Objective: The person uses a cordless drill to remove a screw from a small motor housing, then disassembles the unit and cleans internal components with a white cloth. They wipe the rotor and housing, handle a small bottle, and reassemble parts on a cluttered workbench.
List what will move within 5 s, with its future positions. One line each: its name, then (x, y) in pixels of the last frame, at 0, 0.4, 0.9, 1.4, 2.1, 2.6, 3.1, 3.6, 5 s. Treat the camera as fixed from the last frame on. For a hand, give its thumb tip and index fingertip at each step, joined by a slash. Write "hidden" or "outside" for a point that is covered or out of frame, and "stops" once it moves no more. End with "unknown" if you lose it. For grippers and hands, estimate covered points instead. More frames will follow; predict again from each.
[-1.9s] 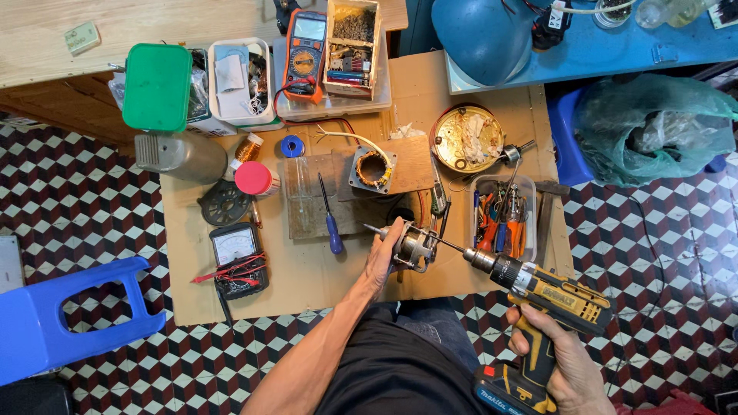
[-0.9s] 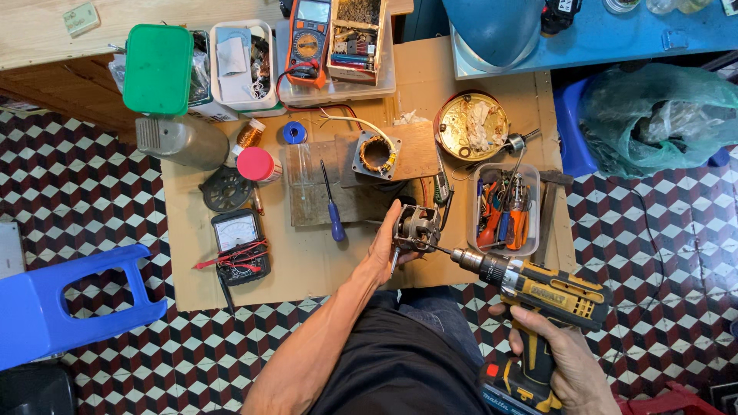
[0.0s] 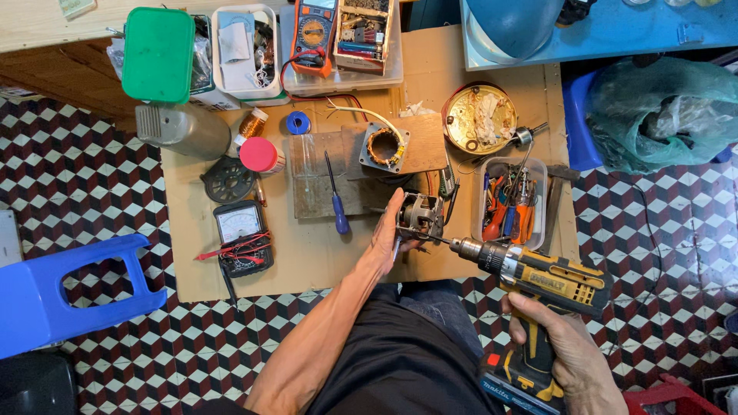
yellow and black cordless drill: (547, 281) (551, 279) (545, 279) (564, 294) (559, 286) (557, 286) (547, 272) (541, 267) (567, 288)
right hand: (514, 301)/(507, 304) (518, 300)/(514, 294) (516, 299)/(511, 293) (532, 318)/(521, 307) (526, 309)/(518, 298) (524, 308)/(518, 296) (520, 295)/(519, 301) (508, 290)/(508, 291) (533, 310)/(532, 305)

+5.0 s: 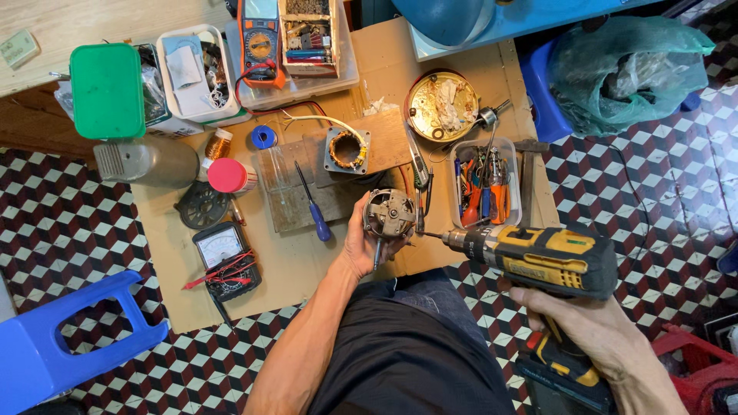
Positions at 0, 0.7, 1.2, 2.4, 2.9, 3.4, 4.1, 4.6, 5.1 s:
yellow and black cordless drill: (544, 262) (544, 243) (542, 244) (526, 250) (532, 249) (603, 238) (516, 177) (516, 169) (516, 169)
metal motor housing with pivot rod: (375, 218) (379, 218) (379, 219) (379, 219) (378, 218) (380, 217) (380, 229) (412, 211) (441, 202)
gray metal motor end cover: (392, 213) (398, 215) (399, 216) (398, 217) (398, 217) (398, 216) (400, 227) (438, 208) (471, 201)
left hand: (365, 191)/(403, 203) (369, 191)/(409, 204) (373, 190)/(412, 203) (372, 191)/(410, 206) (372, 190)/(410, 207) (370, 190)/(409, 203) (368, 200)/(408, 208) (397, 192)/(428, 193) (408, 179)/(452, 182)
right hand: (514, 289)/(514, 283) (511, 270)/(506, 267) (510, 276)/(506, 270) (500, 282)/(505, 263) (504, 281)/(508, 260) (562, 251)/(561, 235) (490, 195)/(492, 203) (424, 222)/(460, 178) (449, 222)/(491, 181)

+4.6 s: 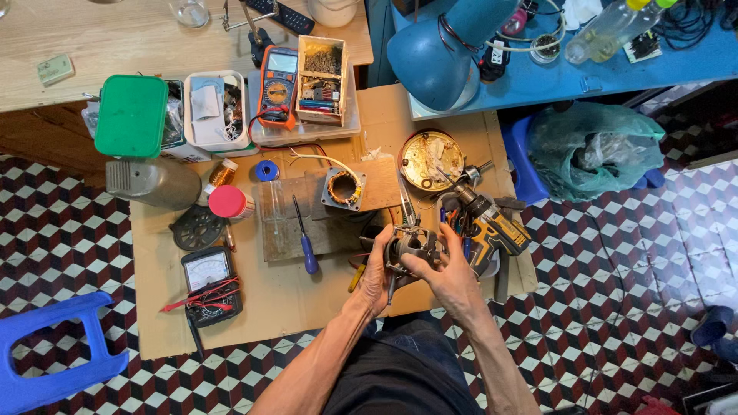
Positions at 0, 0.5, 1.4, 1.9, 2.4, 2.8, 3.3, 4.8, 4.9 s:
metal motor housing with pivot rod: (398, 250) (425, 244) (457, 241) (445, 235) (458, 238) (456, 232) (456, 220) (419, 206) (410, 207)
gray metal motor end cover: (422, 249) (453, 246) (487, 248) (470, 242) (493, 245) (494, 235) (491, 221) (439, 198) (436, 205)
left hand: (386, 230)/(414, 235) (396, 220)/(436, 227) (438, 220)/(469, 226) (426, 215)/(452, 218) (434, 211)/(463, 213) (431, 209)/(462, 208) (425, 207)/(452, 211) (408, 205)/(434, 197) (401, 201)/(428, 198)
right hand: (408, 259)/(444, 224) (431, 262)/(471, 228) (467, 260)/(512, 238) (454, 257)/(504, 229) (471, 258)/(508, 226) (471, 253)/(507, 219) (485, 222)/(506, 208) (451, 236)/(455, 229) (452, 246)/(454, 235)

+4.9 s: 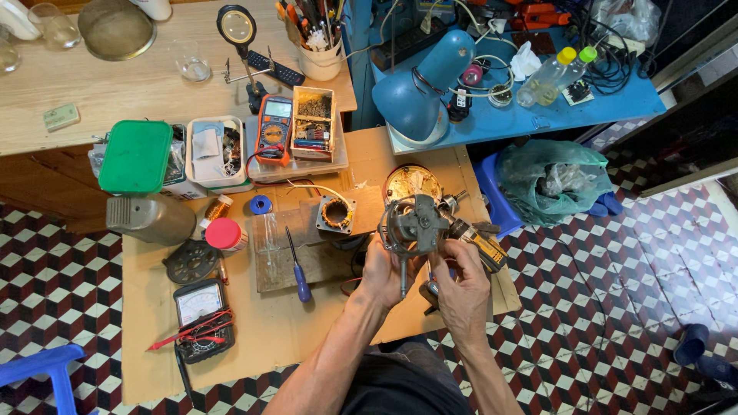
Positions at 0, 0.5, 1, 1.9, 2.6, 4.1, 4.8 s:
metal motor housing with pivot rod: (397, 227) (374, 255) (378, 280) (395, 275) (393, 263) (313, 288) (259, 342)
gray metal motor end cover: (420, 224) (396, 252) (400, 282) (411, 269) (419, 258) (417, 260) (323, 280)
motor rotor with steel shaft: hidden hidden hidden hidden hidden (319, 284) (263, 336)
left hand: (389, 223)/(413, 219) (374, 245)/(390, 237) (376, 261)/(401, 263) (395, 257)/(422, 261) (378, 253)/(405, 253) (291, 289)/(321, 277) (238, 346)/(259, 332)
right hand: (436, 258)/(437, 248) (405, 257)/(423, 232) (427, 272)/(423, 256) (442, 263)/(436, 245) (396, 276)/(431, 232) (442, 248)/(412, 252) (327, 264)/(320, 272)

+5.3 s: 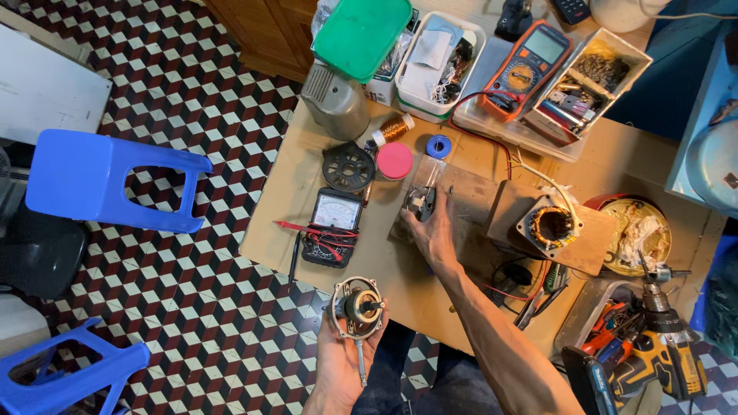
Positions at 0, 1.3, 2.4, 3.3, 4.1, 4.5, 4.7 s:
metal motor housing with pivot rod: (356, 309) (571, 309) (641, 247) (656, 242) (643, 232) (609, 224) (605, 224)
gray metal motor end cover: (421, 203) (434, 211) stops
motor rotor with steel shaft: (364, 307) (597, 322) (692, 267) (716, 275) (737, 301) outside outside
left hand: (335, 304)/(365, 293) (549, 277)/(575, 288) (646, 216)/(673, 231) (671, 211)/(680, 229) (653, 204)/(647, 214) (598, 214)/(631, 214) (595, 221)/(632, 223)
right hand: (399, 208)/(437, 177) (638, 353)/(626, 340) (674, 280)/(701, 256) (711, 287)/(717, 264) outside/(725, 292) outside outside/(733, 334)

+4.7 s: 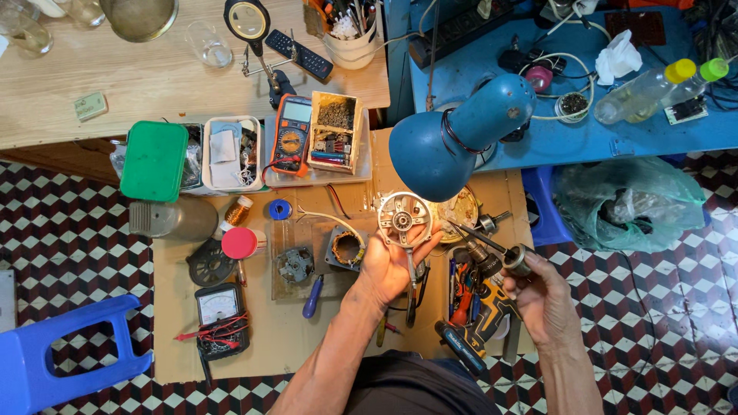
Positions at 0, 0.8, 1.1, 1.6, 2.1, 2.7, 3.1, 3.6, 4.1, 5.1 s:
metal motor housing with pivot rod: (404, 219) (332, 335) (275, 331) (277, 317) (271, 323) stops
motor rotor with steel shaft: (518, 261) (490, 288) (441, 312) (426, 321) (439, 312) (458, 307) (447, 276) (451, 255) (455, 255) (545, 302)
left hand: (393, 222)/(417, 211) (293, 313)/(339, 318) (241, 317)/(274, 315) (253, 291)/(261, 305) (248, 302)/(240, 297) (430, 293)/(450, 289) (424, 284)/(430, 261) (409, 240)/(416, 236) (419, 239)/(429, 238) (445, 193)/(432, 194)
right hand: (531, 258)/(516, 259) (510, 289)/(491, 281) (452, 314)/(440, 302) (445, 325)/(424, 317) (458, 317)/(435, 309) (485, 302)/(461, 299) (464, 272)/(449, 268) (449, 263)/(447, 250) (461, 260)/(453, 253) (565, 293)/(541, 299)

